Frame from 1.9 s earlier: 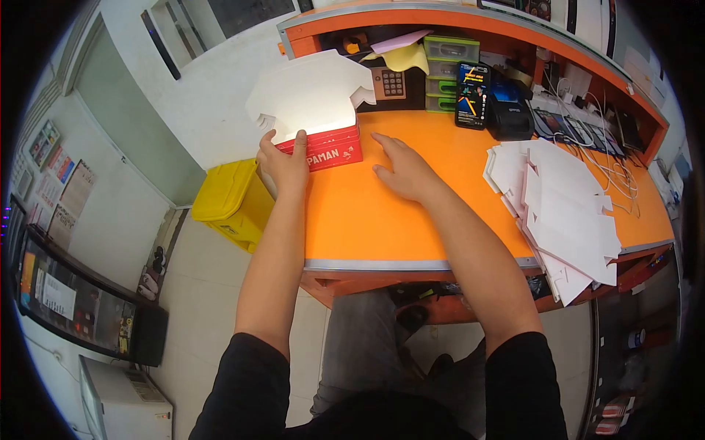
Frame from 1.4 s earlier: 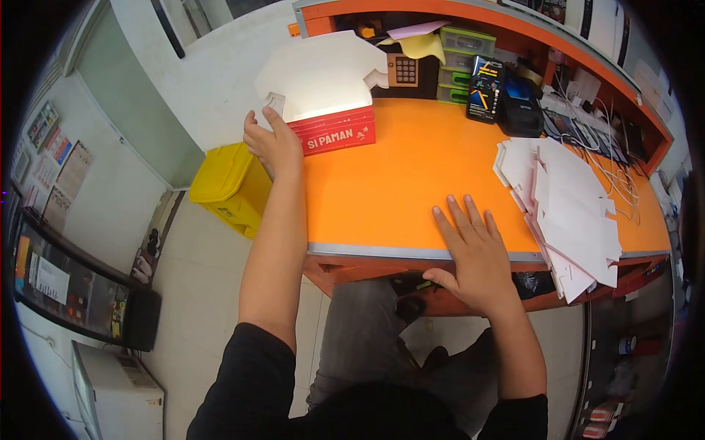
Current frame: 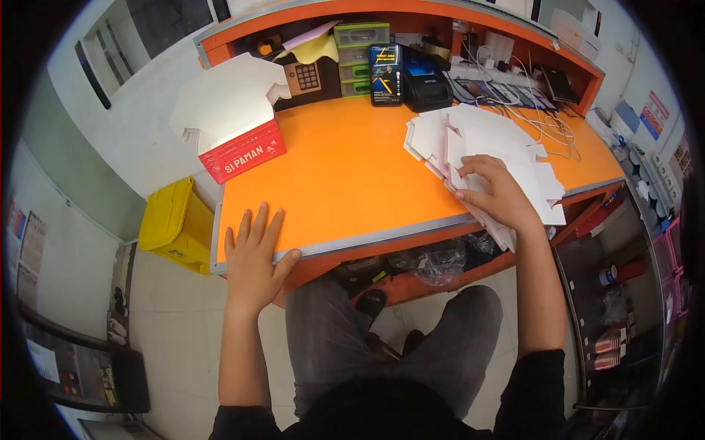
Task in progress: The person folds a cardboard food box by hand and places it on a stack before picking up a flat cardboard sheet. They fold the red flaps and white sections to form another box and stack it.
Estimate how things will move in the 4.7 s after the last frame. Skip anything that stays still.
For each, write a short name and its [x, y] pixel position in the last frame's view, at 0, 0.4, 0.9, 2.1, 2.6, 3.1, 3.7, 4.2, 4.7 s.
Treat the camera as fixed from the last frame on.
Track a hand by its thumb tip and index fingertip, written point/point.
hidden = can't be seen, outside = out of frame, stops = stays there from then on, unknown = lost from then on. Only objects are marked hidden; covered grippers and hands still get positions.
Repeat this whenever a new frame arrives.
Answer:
red and white foldable cardboard box sheet: [509, 165] [512, 164] [544, 135] [422, 311] [413, 296] [413, 295] [414, 284] [401, 278] [395, 284]
left hand: [300, 250]/[277, 212] [301, 251]/[277, 212] [300, 251]/[277, 214] [397, 317]/[402, 320] [392, 299]/[396, 302] [391, 297]/[389, 299] [389, 291]/[387, 282] [378, 280]/[372, 275] [388, 296]/[381, 282]
right hand: [461, 198]/[464, 175] [469, 185]/[470, 175] [558, 191]/[555, 161] [400, 348]/[403, 323] [398, 321]/[399, 300] [397, 322]/[397, 302] [399, 307]/[399, 295] [391, 320]/[395, 311] [401, 305]/[408, 303]

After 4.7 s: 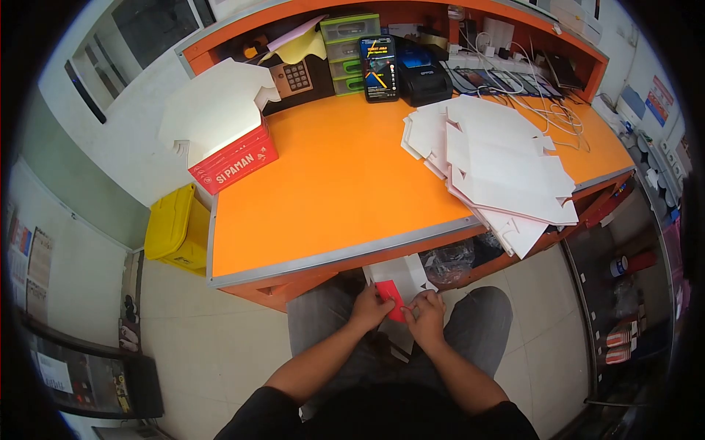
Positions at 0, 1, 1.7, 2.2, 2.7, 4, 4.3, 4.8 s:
red and white foldable cardboard box sheet: [399, 288] [400, 299] [405, 303] [409, 298] stops
left hand: [393, 301]/[385, 285] [394, 313]/[387, 293] [390, 326]/[397, 291] [395, 314]/[394, 280] [399, 313]/[394, 278] [401, 313]/[392, 283] [401, 316]/[392, 283] [404, 320]/[393, 284]
right hand: [405, 310]/[413, 309] [400, 315]/[408, 316] [420, 287]/[420, 290] [414, 293]/[421, 303] [408, 292]/[415, 303] [403, 296]/[405, 288] stops

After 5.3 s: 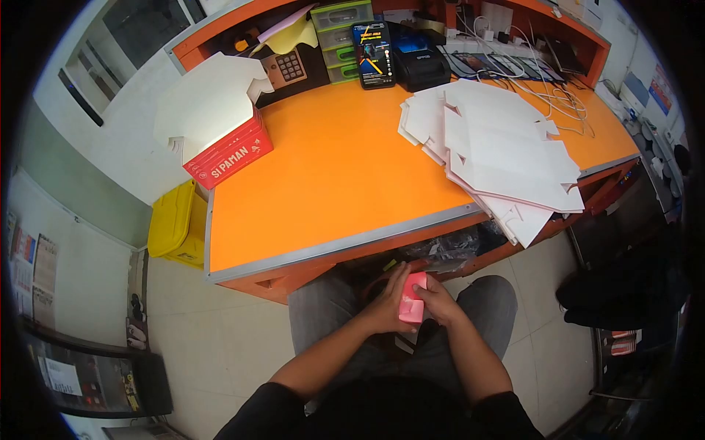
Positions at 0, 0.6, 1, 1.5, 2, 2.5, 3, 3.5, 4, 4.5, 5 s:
red and white foldable cardboard box sheet: [413, 296] [413, 295] [412, 291] [408, 275] [419, 270] [414, 291] [400, 287] [400, 287] [404, 288] [410, 276] [404, 286]
left hand: [415, 327]/[410, 267] [415, 321]/[413, 271] [416, 318]/[409, 266] [398, 282]/[369, 252] [400, 282]/[374, 256] [405, 285]/[405, 273] [391, 263]/[389, 267] [390, 265]/[395, 273] [400, 273]/[404, 273] [381, 260]/[384, 255] [399, 276]/[403, 268]
right hand: [414, 284]/[408, 279] [414, 280]/[408, 274] [417, 277]/[407, 280] [443, 268]/[453, 259] [454, 272]/[454, 264] [442, 282]/[438, 269] [424, 308]/[416, 295] [418, 315]/[407, 301] [413, 319]/[404, 302] [421, 308]/[410, 285] [407, 303]/[410, 276]

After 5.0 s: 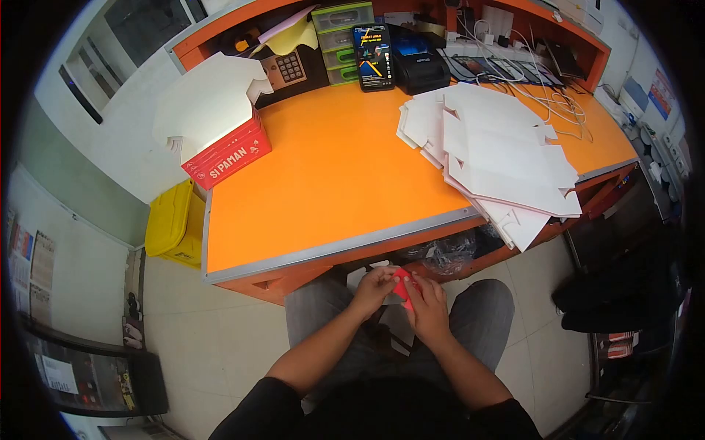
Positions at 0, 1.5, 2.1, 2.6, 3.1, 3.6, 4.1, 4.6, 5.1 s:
red and white foldable cardboard box sheet: [401, 288] [398, 290] [396, 291] [392, 279] [393, 278] [393, 280] [398, 286] [409, 309] [403, 325]
left hand: [396, 278]/[399, 271] [389, 269]/[390, 271] [394, 275]/[398, 269] [395, 277]/[394, 261] [398, 279]/[395, 264] [396, 280]/[399, 268] [400, 286]/[404, 274] [406, 302]/[413, 290] [406, 307]/[413, 298]
right hand: [404, 306]/[407, 279] [413, 313]/[399, 296] [400, 313]/[400, 283] [398, 310]/[398, 285] [399, 309]/[397, 287] [397, 311]/[395, 292] [403, 306]/[404, 283] [429, 285]/[427, 276] [416, 299]/[416, 293]

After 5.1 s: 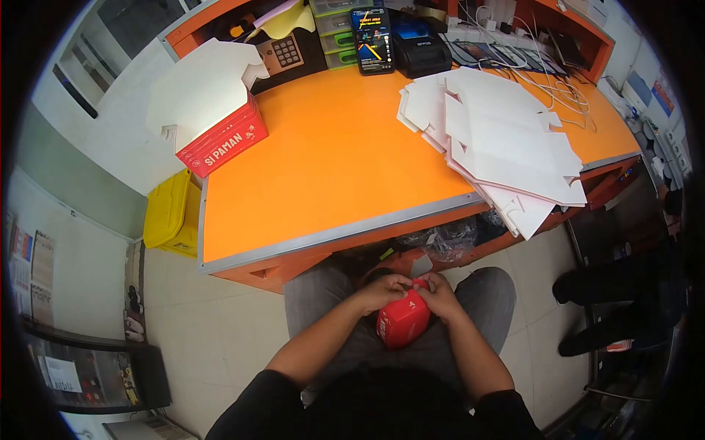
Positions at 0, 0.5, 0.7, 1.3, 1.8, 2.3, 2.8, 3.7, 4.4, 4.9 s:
red and white foldable cardboard box sheet: [404, 313] [402, 303] [401, 304] [399, 305] [398, 306] [398, 305] [398, 304] [400, 301] [399, 303] [407, 292]
right hand: [417, 287]/[417, 280] [414, 290]/[419, 281] [409, 294]/[414, 284] [407, 295]/[410, 287] [405, 297]/[407, 291] [405, 296]/[407, 289] [405, 295]/[407, 289] [409, 288]/[409, 294] [407, 291]/[409, 294] [414, 284]/[417, 284]

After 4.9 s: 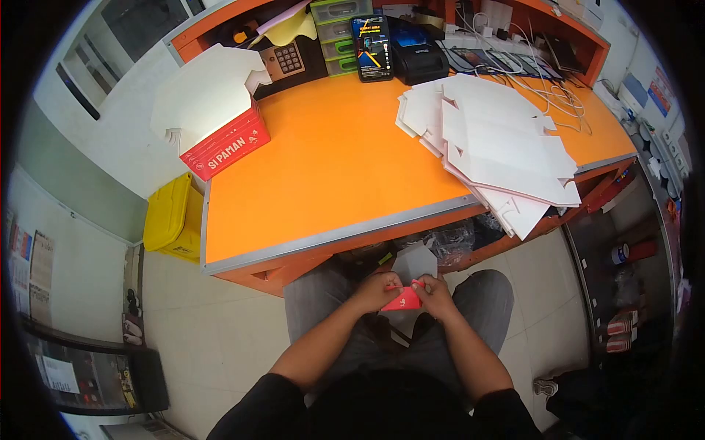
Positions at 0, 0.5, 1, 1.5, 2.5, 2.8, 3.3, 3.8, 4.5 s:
red and white foldable cardboard box sheet: [405, 295] [406, 296] [400, 300] [401, 299] [416, 279] [427, 280] [437, 329] [378, 311] [196, 102]
left hand: [402, 292]/[399, 289] [401, 292]/[398, 292] [399, 293]/[397, 293] [400, 295]/[397, 293] [389, 263]/[378, 252] [399, 281]/[388, 271] [409, 362]/[399, 306] [347, 368]/[299, 283] [176, 150]/[172, 128]
right hand: [413, 287]/[416, 287] [411, 288]/[413, 290] [403, 297]/[405, 290] [408, 294]/[405, 292] [428, 277]/[446, 256] [458, 289]/[467, 267] [458, 368]/[479, 334] [419, 368]/[474, 277] [224, 111]/[239, 76]

